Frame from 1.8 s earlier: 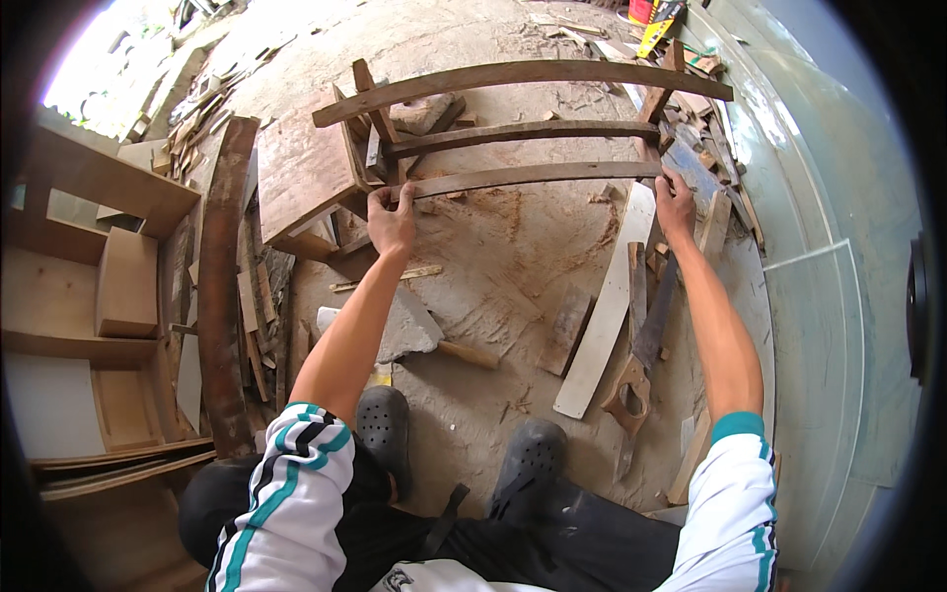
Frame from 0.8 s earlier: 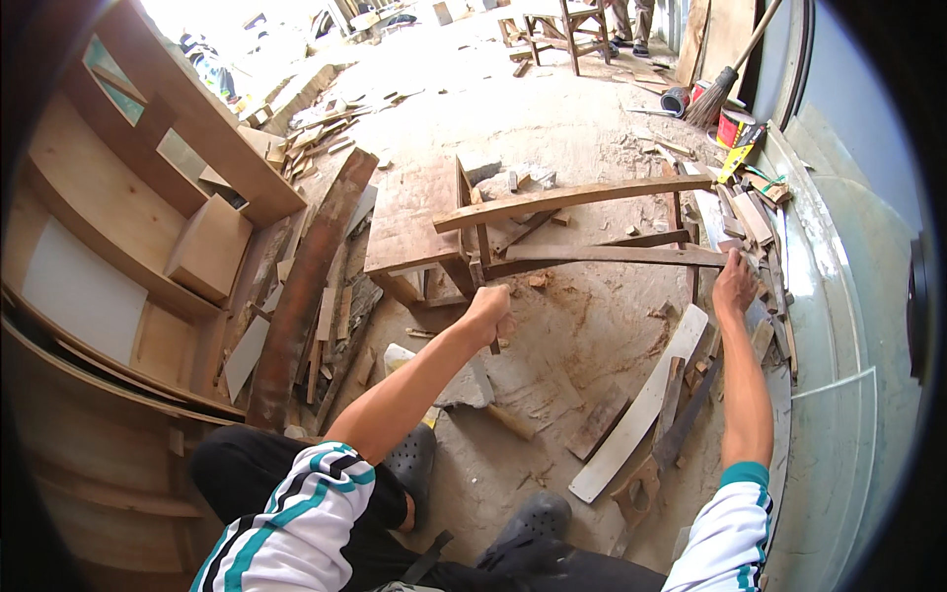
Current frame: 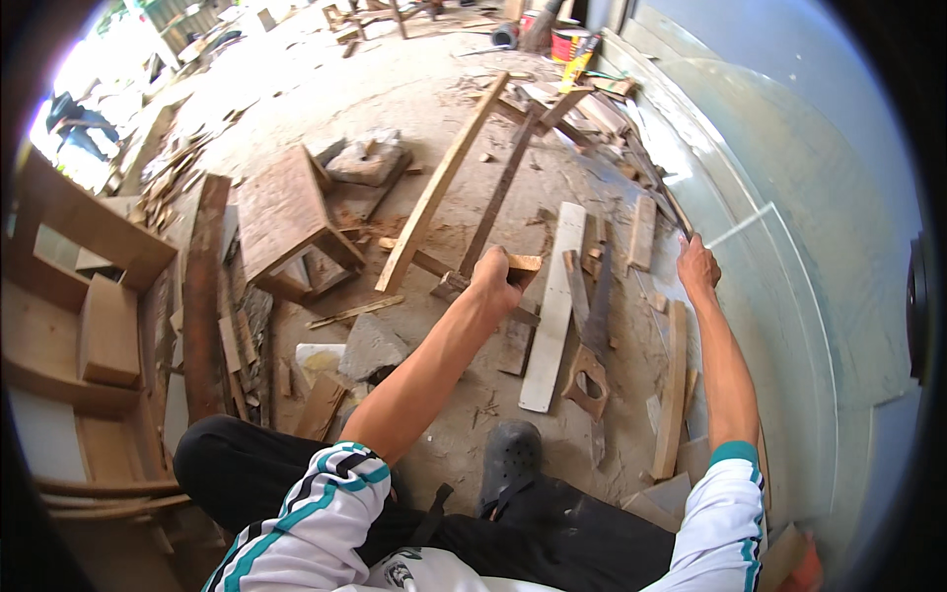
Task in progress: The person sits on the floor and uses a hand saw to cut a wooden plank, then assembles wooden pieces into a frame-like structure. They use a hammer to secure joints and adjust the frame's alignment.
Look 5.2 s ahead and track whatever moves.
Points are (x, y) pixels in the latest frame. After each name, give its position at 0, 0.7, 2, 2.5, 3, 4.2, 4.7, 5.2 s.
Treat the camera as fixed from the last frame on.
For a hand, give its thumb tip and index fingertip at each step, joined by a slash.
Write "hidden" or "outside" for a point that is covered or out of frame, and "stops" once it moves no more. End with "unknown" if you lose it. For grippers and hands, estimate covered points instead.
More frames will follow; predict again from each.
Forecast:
wooden cross-legged frame: (497, 192) (520, 211) (490, 192) (472, 187) (463, 211) (456, 192) (460, 192) (463, 169)
thin dark wooden slat: (661, 192) (693, 246) (714, 314) (712, 317) (711, 304) stops
left hand: (505, 248)/(513, 254) (540, 279)/(502, 287) (490, 246)/(475, 248) (480, 242)/(464, 241) (444, 218)/(427, 185) (403, 215)/(388, 211) (413, 220)/(392, 217) (425, 254)/(379, 236)
right hand: (686, 241)/(694, 244) (695, 342)/(694, 360) (711, 392)/(719, 395) (714, 396)/(722, 408) (547, 261)/(564, 249) (501, 255)/(525, 245) (515, 258)/(536, 247) (514, 280)/(534, 228)

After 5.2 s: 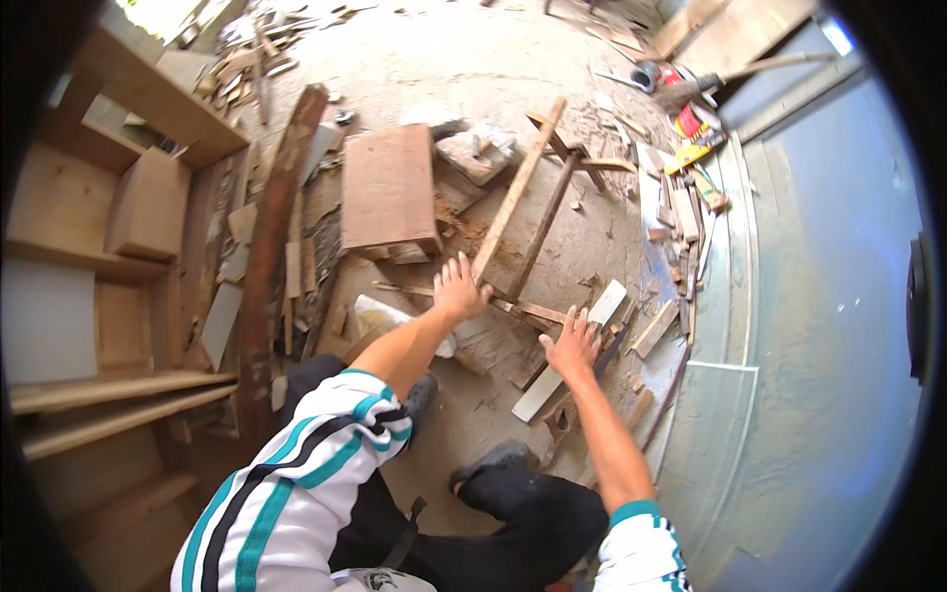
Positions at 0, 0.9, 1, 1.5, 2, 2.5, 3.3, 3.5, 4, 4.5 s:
long wide reddish-brown plank: (268, 244) (268, 244) (268, 244) (268, 244) (268, 244) (279, 276) (266, 262) (257, 263) (264, 217) (274, 275)
left hand: (490, 288)/(457, 253) (241, 508)/(253, 517) (219, 468)/(227, 478) (86, 376)/(108, 376) (167, 285)/(178, 298) (328, 280)/(340, 286) (211, 320)/(248, 332) (215, 312)/(244, 322) (276, 281)/(293, 298) (179, 164)/(184, 183)
right hand: (544, 338)/(575, 306) (415, 413)/(453, 410) (378, 363)/(412, 361) (278, 119)/(294, 148) (263, 108)/(281, 115) (281, 190)/(272, 189) (226, 171)/(224, 169) (222, 183)/(221, 180) (244, 188)/(234, 181) (366, 73)/(384, 74)

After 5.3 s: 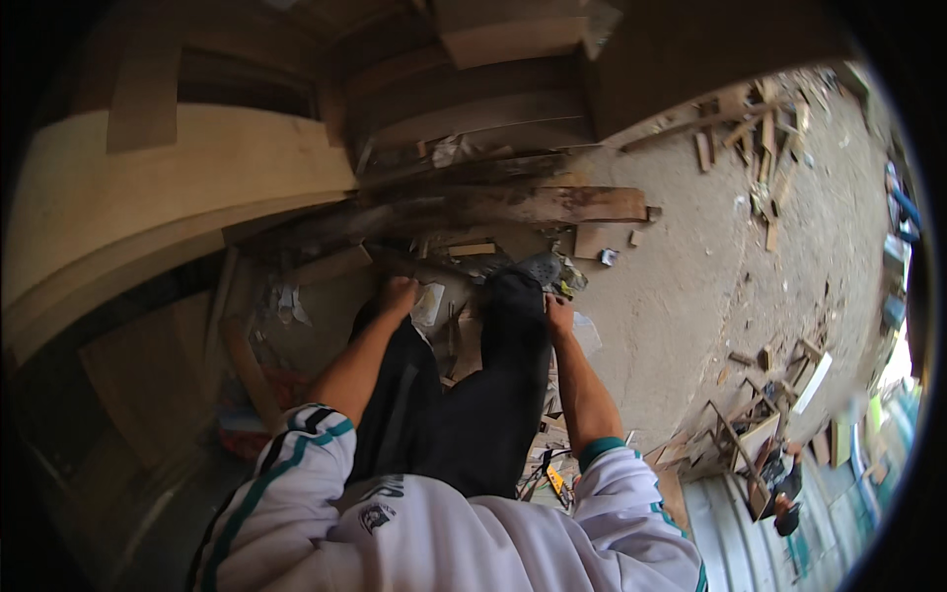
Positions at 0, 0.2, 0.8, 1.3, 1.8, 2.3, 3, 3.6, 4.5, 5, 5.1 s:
long wide reddish-brown plank: (466, 207) (466, 207) (429, 215) (425, 212) (427, 195) (438, 195) (447, 196) (443, 192) (636, 163) stops
small wooden batten offcut: (426, 235) (426, 235) (426, 235) (426, 235) (426, 235) (425, 229) (429, 174) stops
short flat brown board: hidden hidden (385, 261) (385, 261) (385, 261) (385, 261) (385, 261) (385, 261) (399, 273) (410, 268) (418, 257)
left hand: (413, 279)/(411, 288) (436, 306)/(433, 309) (385, 230)/(391, 236) (385, 210)/(382, 217) (406, 210)/(397, 220) (437, 246)/(426, 241) (404, 188)/(395, 181) (423, 256)/(414, 253) (406, 268)/(396, 275) (415, 259)/(422, 270) (425, 248)/(436, 259)
right hand: (546, 293)/(550, 297) (517, 274)/(530, 264) (512, 225)/(510, 209) (517, 210)/(508, 197) (512, 175)/(509, 172) (513, 183)/(510, 170) (501, 189)/(508, 178) (501, 174)/(514, 156) (453, 273)/(451, 261) (489, 227)/(493, 211) (492, 236)/(502, 225)

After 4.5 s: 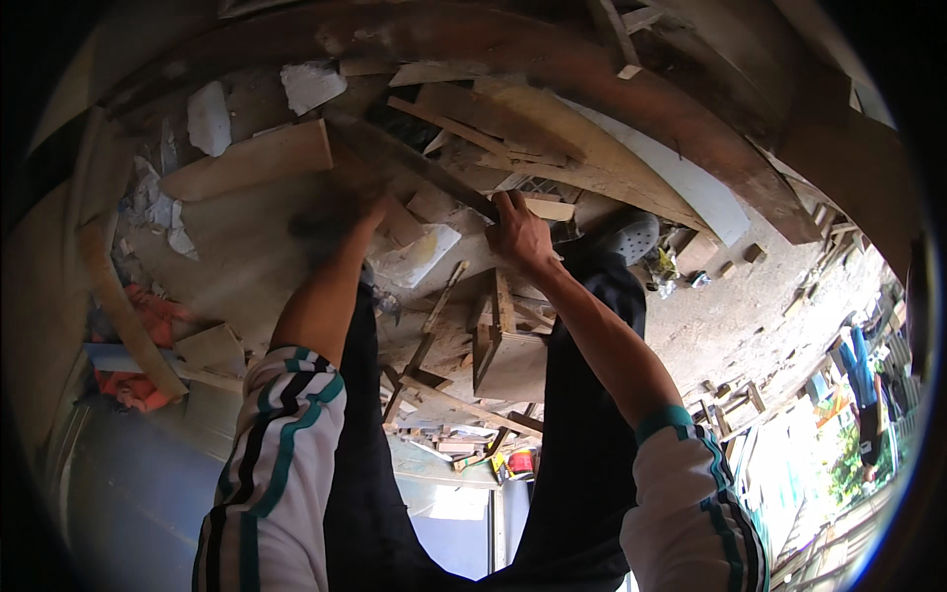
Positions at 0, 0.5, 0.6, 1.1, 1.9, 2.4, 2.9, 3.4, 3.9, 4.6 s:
short flat brown board: (377, 192) (415, 195) (458, 185) (584, 123) stops
long dark wooden stick: hidden hidden hidden hidden (851, 216) (851, 216) (851, 216) (851, 216) (869, 255) hidden
medium brown wooden stick: hidden hidden hidden hidden hidden (841, 217) (841, 217) (841, 217) (855, 265) (908, 377)
left hand: (380, 171)/(355, 178) (419, 168)/(415, 186) (465, 162)/(460, 180) (578, 249)/(551, 233) (874, 432)/(867, 424) (858, 315)/(850, 316) (850, 336)/(843, 325) (827, 207)/(837, 187) (845, 242)/(848, 229) (903, 400)/(906, 385)
right hand: (497, 227)/(499, 202) (608, 178)/(630, 156) (600, 192)/(620, 180) (656, 305)/(646, 305) (752, 491)/(746, 477) (805, 431)/(794, 424) (844, 309)/(836, 307) (833, 212)/(827, 221) (842, 275)/(841, 274) unknown

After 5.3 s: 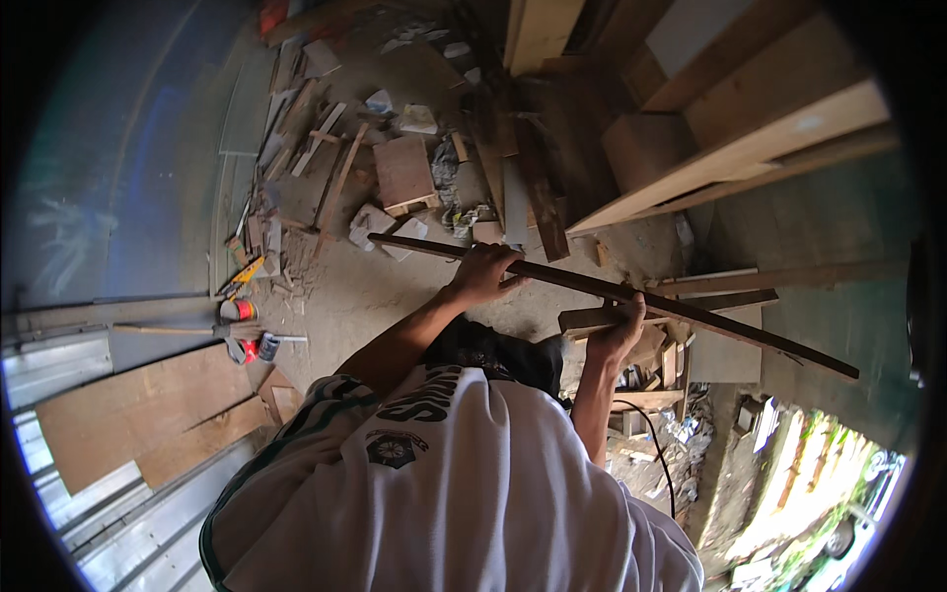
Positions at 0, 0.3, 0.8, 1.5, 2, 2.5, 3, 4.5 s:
long dark wooden stick: (614, 292) (590, 244) (563, 115) (493, 2) outside (276, 0) (297, 33) (328, 122)
medium brown wooden stick: (666, 309) (624, 240) (569, 115) (551, 42) (430, 0) outside (305, 27) (297, 129)
left hand: (528, 281)/(519, 260) (477, 236)/(466, 215) (501, 109)/(501, 95) (489, 9)/(493, 2) outside outside (307, 35)/(303, 42) (338, 116)/(349, 123)
right hand: (642, 298)/(631, 287) (583, 240)/(577, 227) (584, 105)/(579, 101) (543, 38)/(554, 47) outside/(439, 3) outside (293, 34)/(299, 39) (306, 105)/(299, 107)

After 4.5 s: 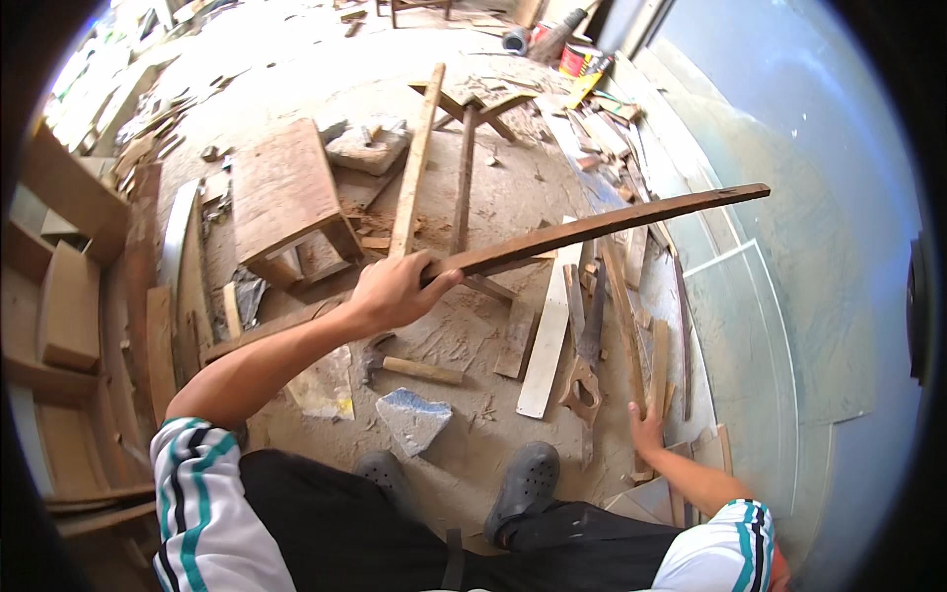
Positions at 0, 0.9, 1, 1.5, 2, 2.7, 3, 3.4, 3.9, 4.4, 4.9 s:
long dark wooden stick: (488, 258) (485, 178) (478, 178) (484, 208) (490, 222) (429, 220) (409, 252) (393, 248) (345, 203) (438, 351) (446, 430)
medium brown wooden stick: (627, 348) (615, 386) stops
left hand: (456, 278)/(424, 279) (511, 157)/(493, 188) (507, 153)/(491, 184) (506, 126)/(512, 153) (500, 128)/(506, 145) (374, 109)/(399, 118) (343, 119)/(348, 133) (335, 154)/(331, 171) (439, 277)/(406, 256) (466, 385)/(459, 339) (432, 463)/(398, 447)
right hand: (631, 405)/(647, 403) (576, 342)/(587, 349) (564, 333)/(574, 341) (445, 343)/(475, 319) (460, 300)/(471, 311) (451, 315)/(445, 316) (434, 298)/(439, 270) (442, 284)/(451, 271) (515, 298)/(528, 282) (616, 336)/(631, 320) (563, 380)/(577, 354)

